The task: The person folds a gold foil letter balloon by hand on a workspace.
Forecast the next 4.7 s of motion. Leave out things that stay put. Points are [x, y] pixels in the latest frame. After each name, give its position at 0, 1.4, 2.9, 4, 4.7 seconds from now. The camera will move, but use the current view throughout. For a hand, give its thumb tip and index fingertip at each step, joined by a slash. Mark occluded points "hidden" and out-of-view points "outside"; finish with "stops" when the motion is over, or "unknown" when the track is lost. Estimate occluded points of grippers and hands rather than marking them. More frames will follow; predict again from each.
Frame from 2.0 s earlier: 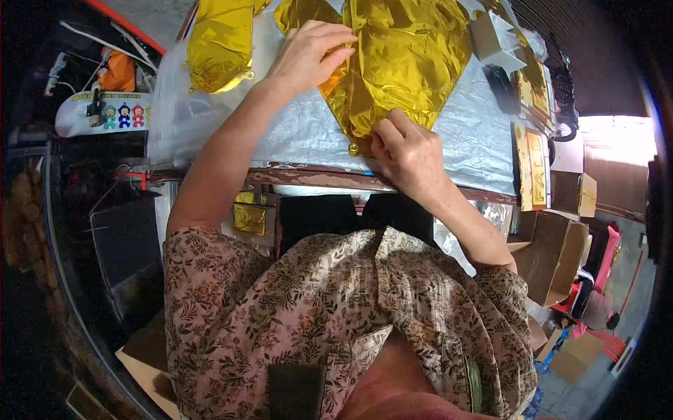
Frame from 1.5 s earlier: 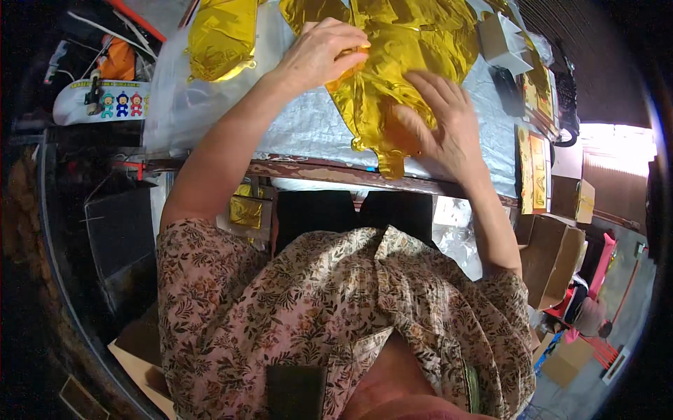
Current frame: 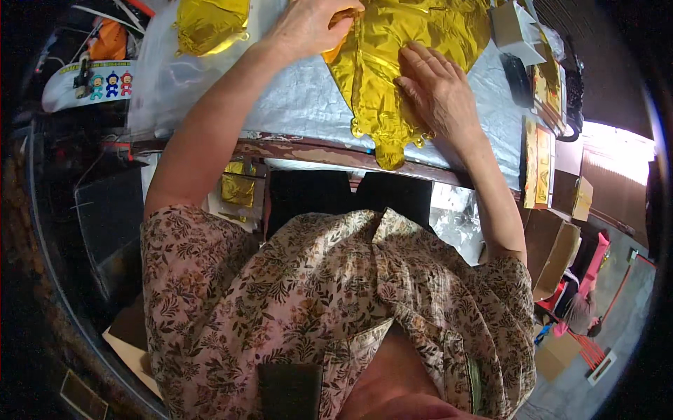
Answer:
gold foil letter balloon: [400, 50] [399, 35] stops
left hand: [349, 14]/[358, 5] [351, 16]/[356, 1] [356, 25]/[362, 16] [325, 6]/outside [347, 20]/outside

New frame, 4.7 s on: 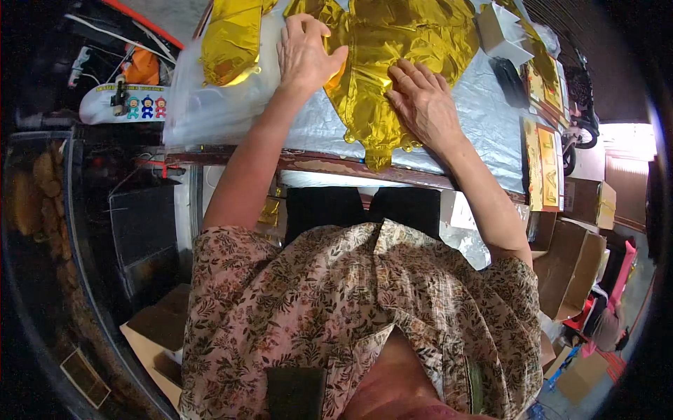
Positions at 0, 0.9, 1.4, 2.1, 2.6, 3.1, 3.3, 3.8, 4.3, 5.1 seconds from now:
gold foil letter balloon: [387, 55] [385, 56] [403, 56] [400, 70] [397, 68] [397, 65] [399, 66] [403, 61] [401, 61] [405, 65]
left hand: [343, 50]/[325, 33] [333, 33]/[315, 12] [386, 22]/outside [369, 64]/[375, 38] [364, 67]/[371, 37] [369, 68]/[371, 39] [370, 67]/[375, 42] [371, 72]/[377, 44] [375, 50]/[368, 22] [383, 29]/[391, 19]

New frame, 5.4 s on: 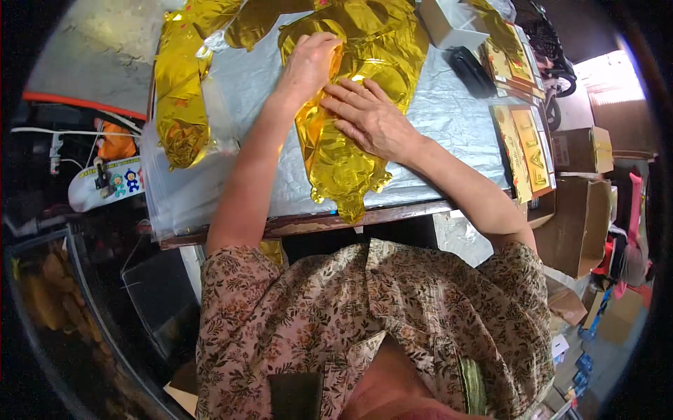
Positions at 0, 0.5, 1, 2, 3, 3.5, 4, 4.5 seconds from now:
left hand: [331, 53]/[339, 39] [335, 51]/[344, 39] [335, 55]/[348, 39] [335, 55]/[343, 35] [290, 49]/[281, 30] [327, 57]/[330, 39] [327, 60]/[334, 39] [279, 41]/[282, 26]
right hand: [339, 122]/[323, 98] [398, 23]/[393, 31] [367, 11]/[370, 7] [346, 35]/[366, 28] [343, 41]/[367, 36] [344, 39]/[363, 35] [356, 28]/[357, 22] [338, 44]/[367, 34]

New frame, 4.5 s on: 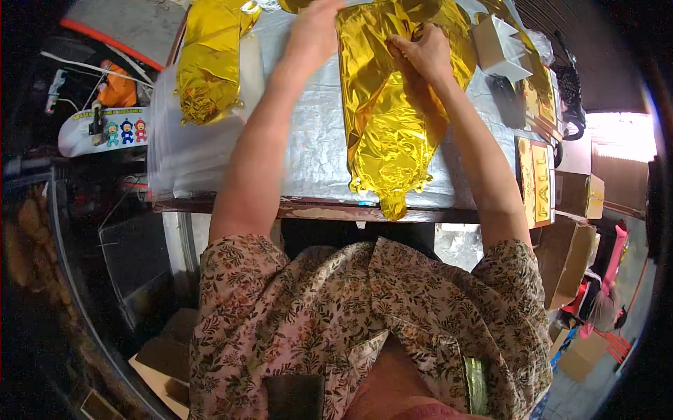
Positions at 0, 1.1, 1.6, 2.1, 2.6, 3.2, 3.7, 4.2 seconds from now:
gold foil letter balloon: [399, 89] [399, 91] [400, 90] [398, 94] [380, 80] [385, 86] [389, 93] [390, 91]
left hand: [336, 18]/[342, 5] [342, 39]/[325, 10] [342, 29]/[332, 15] [396, 90]/[373, 52] [286, 83]/[269, 71] [362, 89]/[355, 59] [362, 89]/[354, 57] [364, 81]/[353, 56]
right hand: [389, 38]/[417, 38] [390, 39]/[416, 37] [392, 34]/[419, 41] [396, 24]/[416, 32] [393, 21]/[413, 30] [412, 20]/[429, 41] [414, 29]/[423, 40] [423, 24]/[434, 35]

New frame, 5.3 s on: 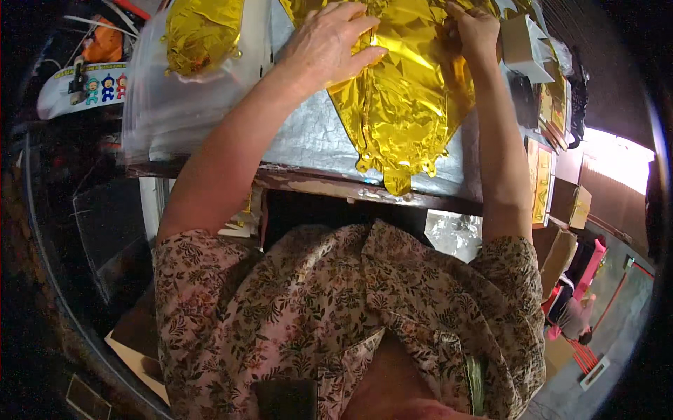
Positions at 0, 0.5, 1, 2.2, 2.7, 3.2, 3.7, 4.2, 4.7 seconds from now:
gold foil letter balloon: [400, 65] [400, 76] [399, 82] [401, 67] [400, 59] [403, 56] [398, 51] [402, 52] [409, 53]
left hand: [380, 50]/[374, 17] [386, 59]/[375, 22] [392, 54]/[378, 13] [393, 48]/[377, 5] [388, 58]/[377, 20] [387, 57]/[378, 21] [323, 21]/[285, 18] [348, 5]/outside [362, 11]/outside
right hand: [452, 2]/[451, 16] [448, 0]/[449, 14] outside outside [442, 4]/[444, 16] [412, 48]/[406, 29] [402, 54]/[398, 37] [392, 55]/[390, 35] [392, 56]/[391, 40]

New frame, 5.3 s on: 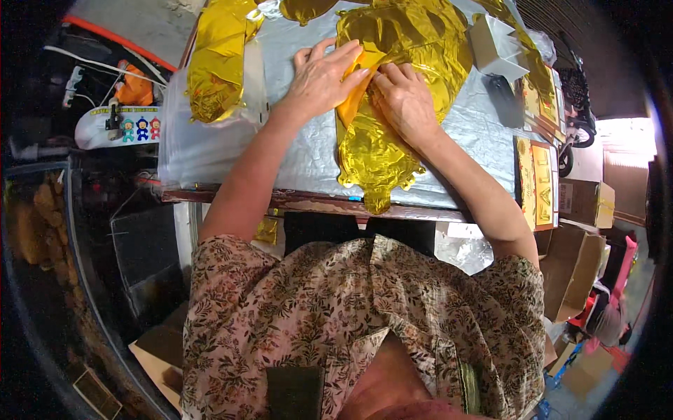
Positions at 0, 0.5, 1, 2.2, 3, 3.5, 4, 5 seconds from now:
left hand: [362, 76]/[356, 51] [366, 79]/[366, 45] [350, 82]/[356, 56] [353, 75]/[347, 45] [354, 73]/[342, 41] [358, 60]/[356, 40] [384, 56]/[390, 41] [389, 62]/[396, 45]
right hand: [379, 93]/[377, 77] [380, 89]/[376, 66] [380, 89]/[378, 72] [382, 92]/[373, 73] [367, 139]/[355, 120] [365, 162]/[344, 142] [380, 128]/[363, 106] [408, 4]/[412, 2]

